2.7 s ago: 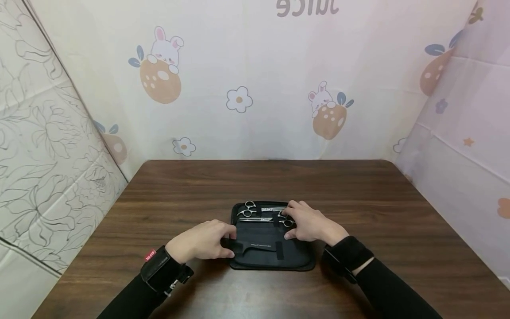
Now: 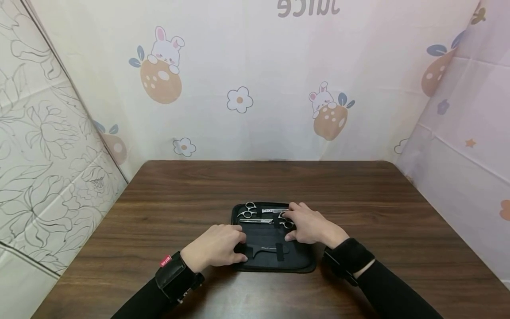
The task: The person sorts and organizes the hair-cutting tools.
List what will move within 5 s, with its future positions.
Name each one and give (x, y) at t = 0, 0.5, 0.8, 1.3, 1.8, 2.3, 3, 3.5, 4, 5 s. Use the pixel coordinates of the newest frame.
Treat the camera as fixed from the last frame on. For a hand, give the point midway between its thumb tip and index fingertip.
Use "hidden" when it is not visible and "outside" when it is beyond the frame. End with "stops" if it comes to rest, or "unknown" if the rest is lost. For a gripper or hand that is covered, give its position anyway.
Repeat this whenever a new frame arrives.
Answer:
left hand: (249, 257) (251, 256) (250, 257) (254, 256) (254, 256) (256, 257) (258, 257) (260, 256) (263, 257) (267, 258)

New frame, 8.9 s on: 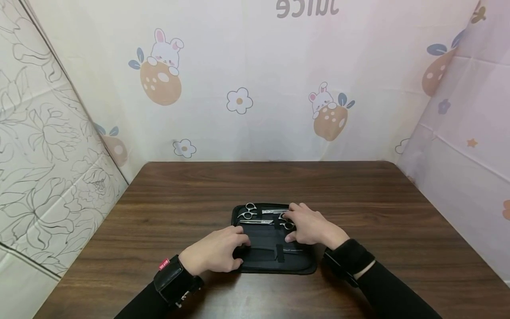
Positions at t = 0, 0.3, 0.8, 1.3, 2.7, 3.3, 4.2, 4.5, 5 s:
left hand: (252, 257) (251, 257) (253, 257) (254, 257) (252, 230) (246, 208) stops
right hand: (292, 231) (292, 231) (292, 231) (292, 230) (292, 230) (294, 218) (297, 207) stops

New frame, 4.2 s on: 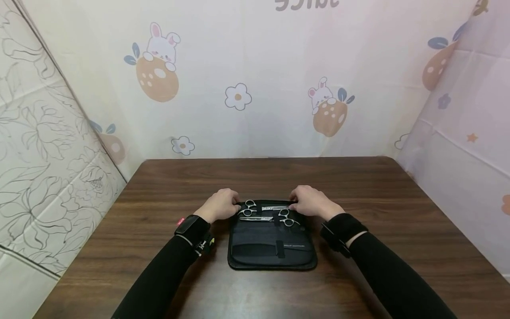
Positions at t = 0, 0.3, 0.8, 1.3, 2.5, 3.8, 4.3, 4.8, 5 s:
black zippered tool case: (272, 234) (272, 234) (272, 234) (272, 234) (271, 230) (269, 216) (267, 213) stops
left hand: (247, 206) (248, 206) (248, 207) (248, 206) (248, 202) (248, 190) stops
right hand: (296, 204) (297, 205) (299, 206) (298, 206) (297, 201) (297, 189) stops

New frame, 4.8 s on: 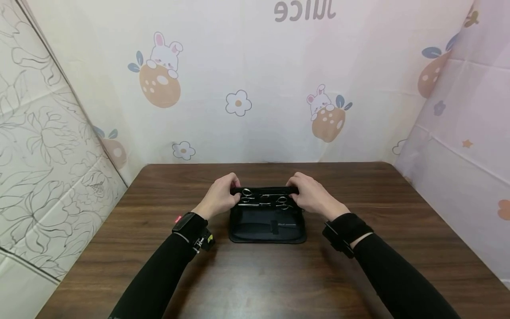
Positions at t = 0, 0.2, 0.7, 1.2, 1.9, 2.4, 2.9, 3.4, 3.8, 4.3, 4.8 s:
left hand: (246, 193) (246, 193) (246, 194) (249, 198) (257, 202) (258, 206) (260, 211) (260, 212) (261, 215) (261, 213) (266, 219)
right hand: (296, 193) (296, 193) (297, 195) (295, 199) (295, 200) (293, 203) (292, 209) (292, 212) (290, 216) stops

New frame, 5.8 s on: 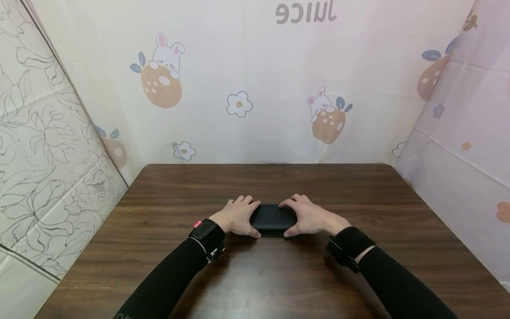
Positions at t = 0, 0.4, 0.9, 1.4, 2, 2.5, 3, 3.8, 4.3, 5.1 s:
right hand: (290, 221) (290, 221) (302, 211) (313, 209) (312, 211) (313, 212) (319, 215) (313, 213) (314, 215) (315, 217)

